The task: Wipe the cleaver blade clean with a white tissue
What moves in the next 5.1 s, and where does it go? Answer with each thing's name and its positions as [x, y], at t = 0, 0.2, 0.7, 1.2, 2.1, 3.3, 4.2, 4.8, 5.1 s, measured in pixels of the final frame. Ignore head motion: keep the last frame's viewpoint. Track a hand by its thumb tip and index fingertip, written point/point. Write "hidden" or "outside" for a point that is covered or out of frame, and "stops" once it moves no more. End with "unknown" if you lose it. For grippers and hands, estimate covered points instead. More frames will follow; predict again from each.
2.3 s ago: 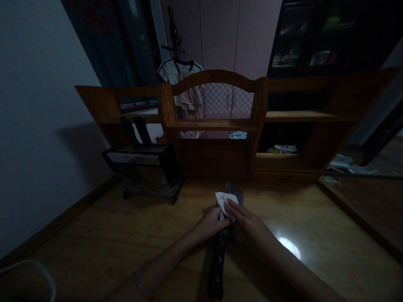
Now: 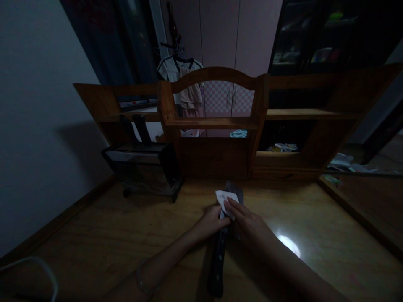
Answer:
white tissue: [226, 200] [226, 200] [226, 200] [226, 200] [226, 201] [227, 201] [239, 192] [240, 188] [226, 194]
left hand: [230, 221]/[231, 216] [230, 220]/[232, 215] [231, 220]/[232, 218] [231, 221]/[232, 218] [231, 220]/[232, 216] [231, 219]/[231, 216] [236, 228]/[236, 216] stops
right hand: [238, 221]/[225, 202] [238, 221]/[226, 203] [238, 221]/[226, 202] [238, 222]/[225, 203] [238, 221]/[225, 202] [242, 224]/[226, 203] [246, 211]/[233, 193] [247, 198]/[240, 183] [234, 209]/[224, 194]

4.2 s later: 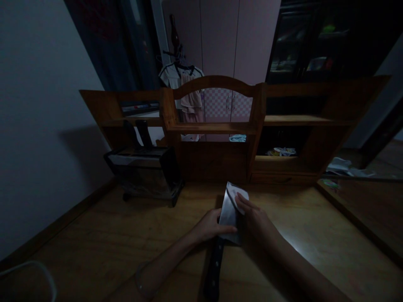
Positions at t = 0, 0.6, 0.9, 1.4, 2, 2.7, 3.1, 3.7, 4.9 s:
white tissue: [239, 196] [239, 192] [225, 198] [243, 195] [237, 193] [236, 194] [229, 194] [240, 195] [237, 195]
right hand: [245, 215]/[233, 197] [246, 201]/[239, 187] [233, 213]/[224, 198] [246, 206]/[239, 191] [241, 205]/[234, 192] [242, 209]/[235, 194] [232, 214]/[225, 197] [245, 209]/[239, 193] [245, 211]/[236, 197]

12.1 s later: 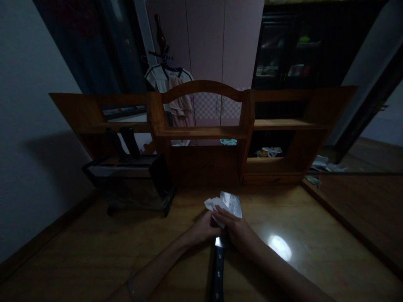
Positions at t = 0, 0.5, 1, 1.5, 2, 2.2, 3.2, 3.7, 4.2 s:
white tissue: [216, 208] [220, 207] [231, 206] [237, 211] [220, 227] [236, 214] stops
left hand: [227, 231]/[227, 214] [227, 232]/[226, 215] [220, 209]/[224, 214] [212, 200]/[223, 214] unknown
right hand: [227, 223]/[215, 209] [230, 222]/[218, 209] [240, 228]/[226, 210] [245, 230]/[230, 224] [241, 246]/[220, 238] [249, 235]/[231, 222] [249, 237]/[229, 222] [250, 237]/[232, 224] [248, 236]/[232, 228]

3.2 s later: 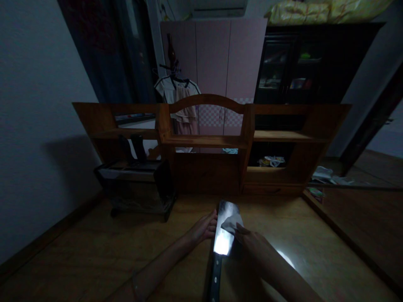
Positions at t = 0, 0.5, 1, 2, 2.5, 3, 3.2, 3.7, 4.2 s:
white tissue: [232, 223] [232, 224] [232, 223] [226, 230] [235, 227] [233, 226] [221, 229] [221, 227] [231, 224]
right hand: [247, 246]/[227, 230] [248, 246]/[230, 232] [246, 245]/[230, 236] [244, 253]/[222, 240] [245, 252]/[231, 240] [246, 249]/[228, 234] [241, 253]/[221, 241] [238, 250]/[220, 236] [245, 247]/[228, 233]

